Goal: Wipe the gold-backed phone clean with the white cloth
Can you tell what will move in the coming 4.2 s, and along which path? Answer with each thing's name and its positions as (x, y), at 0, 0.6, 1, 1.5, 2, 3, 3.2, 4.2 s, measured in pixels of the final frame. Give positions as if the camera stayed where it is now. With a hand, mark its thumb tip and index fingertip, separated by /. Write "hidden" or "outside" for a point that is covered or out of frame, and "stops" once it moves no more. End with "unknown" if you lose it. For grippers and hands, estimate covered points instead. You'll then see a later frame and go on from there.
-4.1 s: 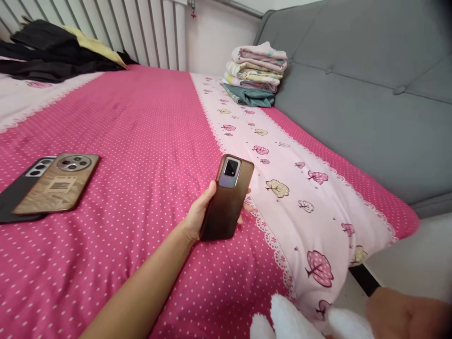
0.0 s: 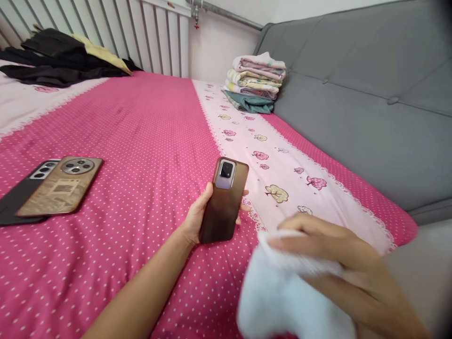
gold-backed phone: (224, 202) (212, 189) (204, 186) (224, 190) (216, 195) (205, 188) (214, 193) (218, 197)
white cloth: hidden (233, 251) (234, 260) (234, 244) (233, 245) (241, 263) (243, 253) (237, 243)
left hand: (211, 182)/(244, 189) (202, 176)/(231, 183) (188, 173)/(220, 175) (217, 183)/(241, 188) (205, 178)/(235, 180) (187, 174)/(217, 172) (198, 175)/(232, 178) (204, 179)/(233, 184)

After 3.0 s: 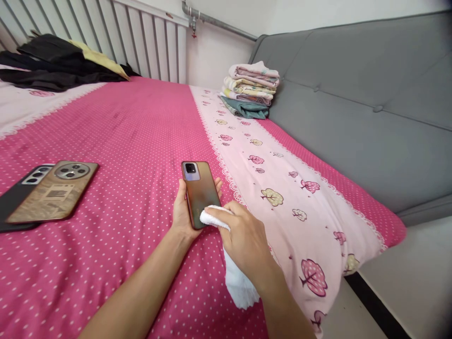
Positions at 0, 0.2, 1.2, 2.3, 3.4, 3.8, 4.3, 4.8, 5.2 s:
gold-backed phone: (201, 193) (210, 198) (214, 202) (199, 194) (201, 195) (208, 200) (220, 211) (222, 216) (220, 213)
white cloth: (237, 267) (238, 258) (233, 247) (230, 279) (242, 274) (243, 264) (241, 247) stops
left hand: (184, 179)/(213, 177) (195, 181)/(228, 183) (201, 184)/(228, 189) (181, 181)/(208, 177) (185, 180)/(211, 176) (194, 181)/(229, 182) (211, 189)/(240, 193) (215, 190)/(246, 197) (212, 189)/(240, 195)
right hand: (224, 221)/(205, 211) (234, 211)/(219, 197) (237, 204)/(229, 186) (215, 233)/(196, 221) (235, 224)/(214, 211) (241, 215)/(224, 200) (250, 201)/(243, 183) (256, 198)/(252, 180) (250, 201)/(244, 182)

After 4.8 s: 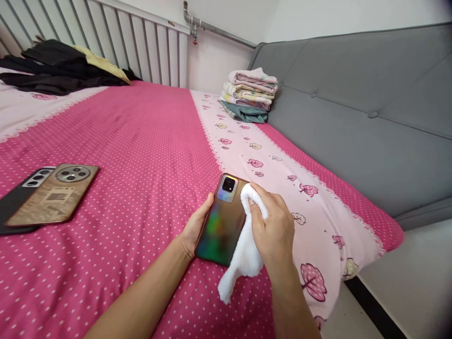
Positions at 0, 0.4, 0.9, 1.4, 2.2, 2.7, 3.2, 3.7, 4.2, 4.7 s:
gold-backed phone: (223, 219) (221, 216) (215, 209) (211, 205) stops
white cloth: (244, 247) (243, 249) (238, 259) (238, 265) stops
left hand: (216, 194)/(246, 201) (213, 193)/(240, 199) (206, 189)/(231, 192) (200, 186)/(229, 187) stops
right hand: (257, 202)/(253, 184) (251, 205)/(245, 186) (241, 211)/(232, 193) (236, 215)/(225, 198) stops

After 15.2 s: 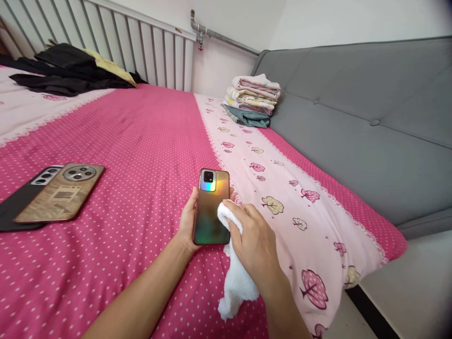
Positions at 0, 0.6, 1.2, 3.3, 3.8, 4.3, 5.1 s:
gold-backed phone: (212, 207) (212, 207) (211, 207) (213, 207) (213, 208) (208, 204) (201, 205)
white cloth: (238, 268) (238, 268) (238, 268) (242, 249) (242, 249) (242, 249) (216, 248)
left hand: (200, 187)/(231, 188) (200, 188)/(231, 188) (200, 187)/(231, 188) (197, 188)/(227, 187) (198, 189)/(228, 189) (195, 187)/(220, 187) (201, 187)/(219, 198)

